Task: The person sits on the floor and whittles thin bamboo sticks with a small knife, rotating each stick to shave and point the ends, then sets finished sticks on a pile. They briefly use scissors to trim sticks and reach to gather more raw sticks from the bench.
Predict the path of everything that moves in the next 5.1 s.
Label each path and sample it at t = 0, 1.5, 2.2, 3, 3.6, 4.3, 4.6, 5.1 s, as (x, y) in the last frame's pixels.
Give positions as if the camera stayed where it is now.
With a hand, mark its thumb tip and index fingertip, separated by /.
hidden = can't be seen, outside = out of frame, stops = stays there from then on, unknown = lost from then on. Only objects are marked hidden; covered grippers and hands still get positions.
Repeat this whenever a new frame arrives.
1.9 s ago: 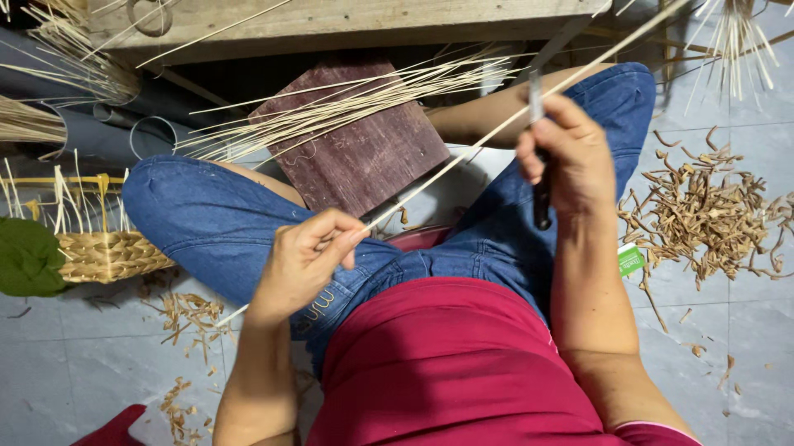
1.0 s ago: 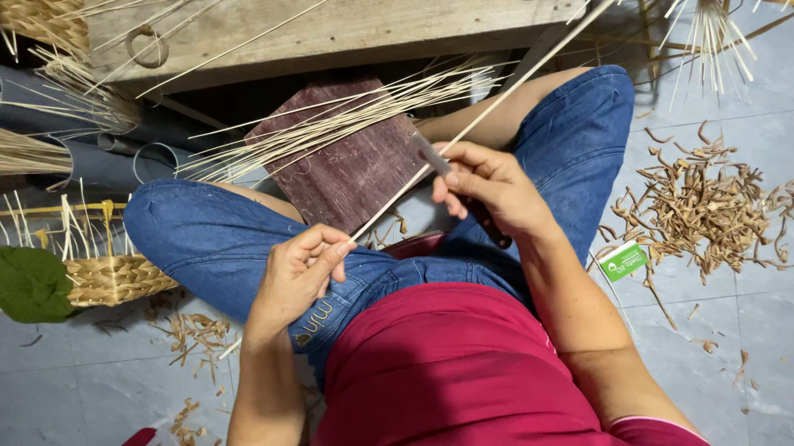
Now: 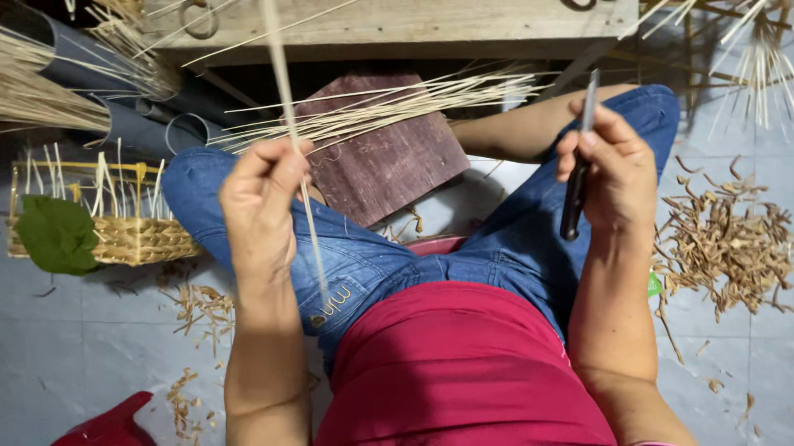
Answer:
small black-handled knife: (581, 155) (463, 215) (592, 154) (476, 211) (496, 202) (479, 211) (481, 212) (521, 189)
thin bamboo stick: (292, 130) (451, 174) (422, 205) (458, 176) (465, 169) (462, 178) (458, 179) (441, 186)
left hand: (293, 155)/(295, 146) (406, 215)/(412, 208) (362, 239)/(369, 233) (398, 220)/(403, 213) (392, 219)/(396, 211) (399, 221)/(408, 208) (396, 224)/(404, 208) (375, 226)/(382, 215)
right hand: (585, 133)/(577, 107) (456, 200)/(438, 173) (597, 133)/(594, 109) (469, 192)/(450, 176) (494, 195)/(479, 155) (473, 195)/(454, 179) (473, 195)/(455, 178) (519, 170)/(507, 137)

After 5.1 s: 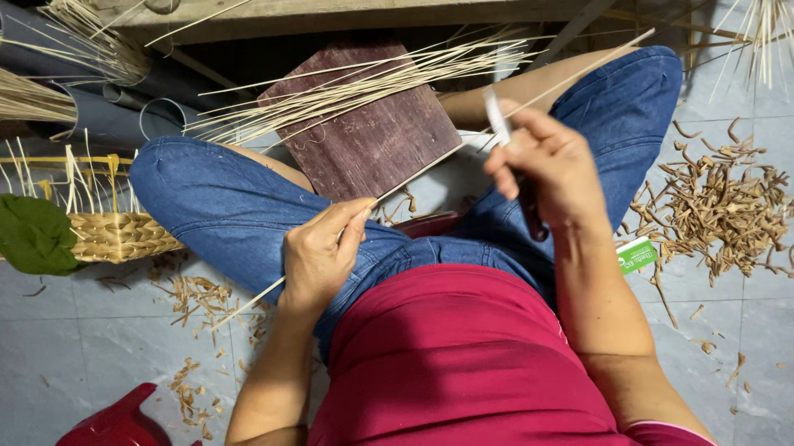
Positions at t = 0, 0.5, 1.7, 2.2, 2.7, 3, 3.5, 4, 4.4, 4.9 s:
small black-handled knife: (515, 165) (519, 157) (584, 123) (471, 178) (539, 160) (464, 192) (462, 188) (558, 135) (517, 175) (461, 200)
thin bamboo stick: (431, 166) (427, 171) (411, 182) (448, 148) (405, 153) (433, 163) (412, 179) (389, 205) (398, 179) (428, 174)
left hand: (364, 211)/(370, 199) (360, 218)/(365, 206) (358, 216)/(362, 208) (378, 208)/(383, 202) (350, 217)/(361, 215) (385, 214)/(383, 196) (386, 213)/(393, 204) (355, 231)/(365, 229) (371, 209)/(383, 203) (392, 209)/(405, 208)
right hand: (512, 144)/(498, 110) (517, 137)/(503, 117) (589, 93)/(585, 67) (463, 164)/(446, 147) (532, 138)/(523, 98) (450, 177)/(426, 158) (454, 173)/(435, 150) (560, 116)/(553, 90) (509, 158)/(494, 119) (455, 186)/(435, 164)

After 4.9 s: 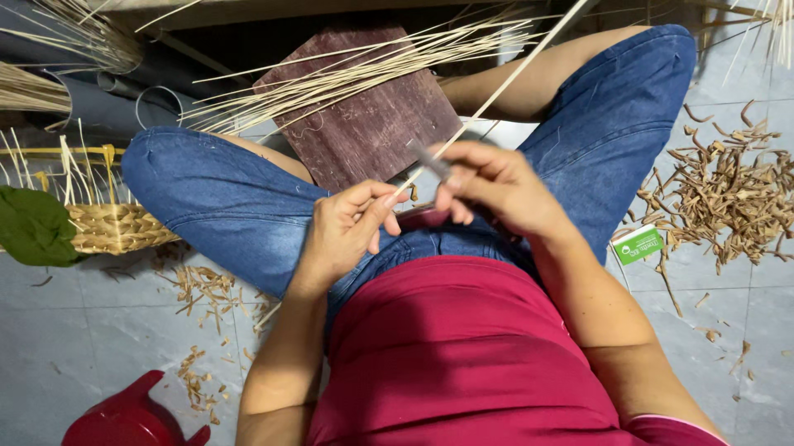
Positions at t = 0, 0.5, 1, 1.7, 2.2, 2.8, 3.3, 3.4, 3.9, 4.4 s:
small black-handled knife: (462, 190) (526, 155) (467, 188) (488, 170) (479, 185) (519, 146) (534, 103) (503, 103) (476, 118) (474, 134)
thin bamboo stick: (428, 162) (432, 163) (429, 168) (438, 160) (442, 158) (434, 160) (387, 70) (369, 80) hidden hidden
left hand: (391, 198)/(404, 198) (396, 197)/(409, 199) (402, 195)/(414, 195) (409, 190)/(422, 185) (400, 194)/(411, 193) (381, 198)/(392, 198) (244, 99)/(246, 94) (243, 99)/(245, 95) (259, 2)/outside outside
right hand: (456, 175)/(435, 152) (519, 133)/(507, 95) (462, 172)/(441, 154) (480, 156)/(459, 130) (467, 170)/(445, 152) (514, 125)/(502, 104) (532, 79)/(531, 60) (498, 76)/(496, 65) (467, 89)/(456, 78) (465, 108)/(455, 101)

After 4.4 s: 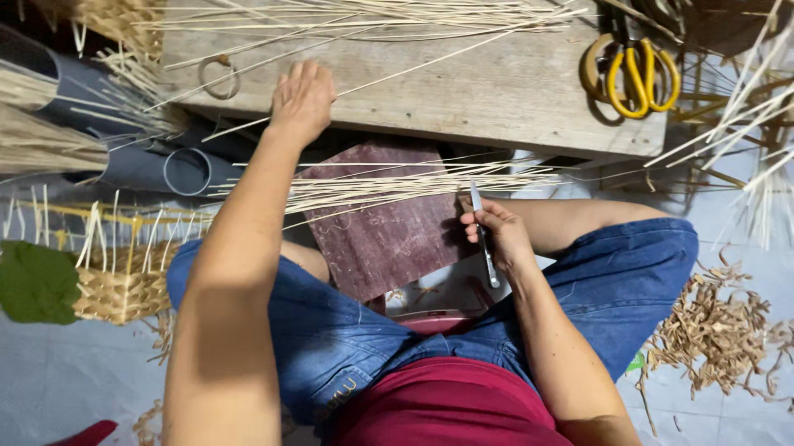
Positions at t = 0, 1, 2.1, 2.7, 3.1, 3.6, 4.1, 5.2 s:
small black-handled knife: (484, 235) (488, 241) (473, 232) (572, 222) (630, 226) (587, 238) (536, 227) (520, 104)
long thin bamboo stick: (387, 78) (392, 109) (360, 200) (439, 192) (402, 204) (341, 203) (441, 182) (276, 120)
left hand: (330, 92)/(327, 86) (321, 105)/(317, 89) (368, 206)/(383, 195) (329, 202)/(346, 200) (308, 207)/(323, 206) (307, 200)/(319, 200) (337, 199)/(344, 193) (283, 119)/(281, 107)
right hand: (478, 211)/(470, 202) (482, 213)/(473, 205) (463, 194)/(454, 175) (559, 190)/(559, 159) (621, 195)/(624, 163) (579, 208)/(592, 159) (530, 197)/(522, 169) (501, 88)/(495, 72)

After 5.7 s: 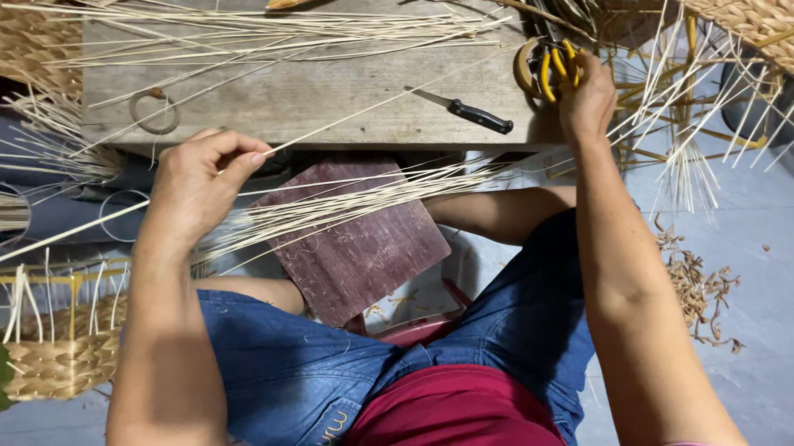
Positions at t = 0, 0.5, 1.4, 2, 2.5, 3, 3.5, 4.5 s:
small black-handled knife: (459, 109) (459, 109) (459, 109) (459, 109) (459, 109) (459, 109) (459, 109) (477, 131)
long thin bamboo stick: (251, 160) (252, 164) (313, 184) (307, 188) (301, 187) (286, 178) (277, 165) (321, 149)
yellow-handled scissors: (552, 47) (577, 113) (556, 200) (561, 192) (560, 196) (560, 161) (555, 60) (557, 60)
left hand: (261, 159)/(261, 146) (260, 163)/(260, 151) (327, 184)/(330, 178) (321, 187)/(323, 181) (318, 186)/(320, 181) (303, 175)/(303, 167) (289, 162)/(286, 154) (316, 157)/(316, 150)
right hand: (568, 81)/(579, 58) (585, 142)/(592, 112) (530, 207)/(525, 189) (547, 202)/(532, 177) (541, 206)/(525, 189) (537, 172)/(556, 149) (554, 81)/(565, 57) (483, 142)/(485, 129)

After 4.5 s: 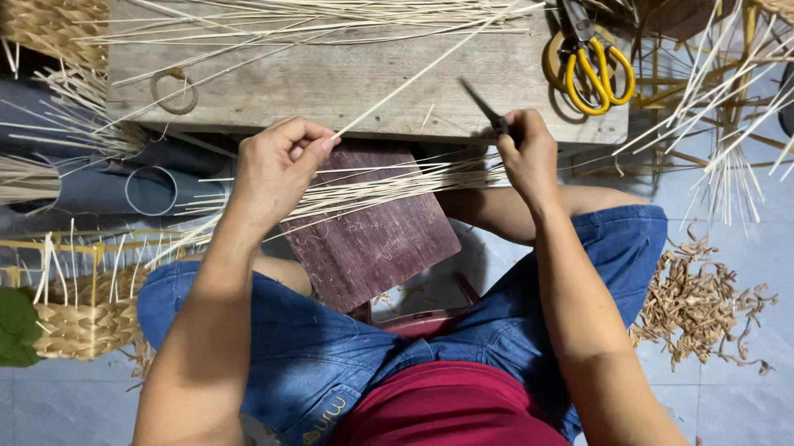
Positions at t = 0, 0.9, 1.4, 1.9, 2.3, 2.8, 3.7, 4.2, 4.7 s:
small black-handled knife: (498, 124) (449, 179) (509, 163) (648, 139) (466, 177) (465, 182) (447, 198) (518, 173) (451, 196)
long thin bamboo stick: (335, 136) (459, 137) (450, 145) (386, 133) (488, 132) (480, 145) (492, 140) (475, 139) (480, 150)
left hand: (330, 144)/(330, 137) (381, 171)/(380, 166) (368, 181)/(368, 175) (341, 165)/(343, 161) (394, 175)/(402, 168) (403, 181)/(403, 182) (408, 183)/(407, 187) (404, 180)/(401, 188) (407, 186)/(408, 190)
right hand: (505, 135)/(508, 121) (443, 184)/(436, 139) (503, 161)/(503, 120) (652, 130)/(678, 90) (464, 180)/(459, 135) (462, 187)/(453, 150) (449, 202)/(435, 161) (515, 171)/(514, 123) (453, 199)/(443, 163)

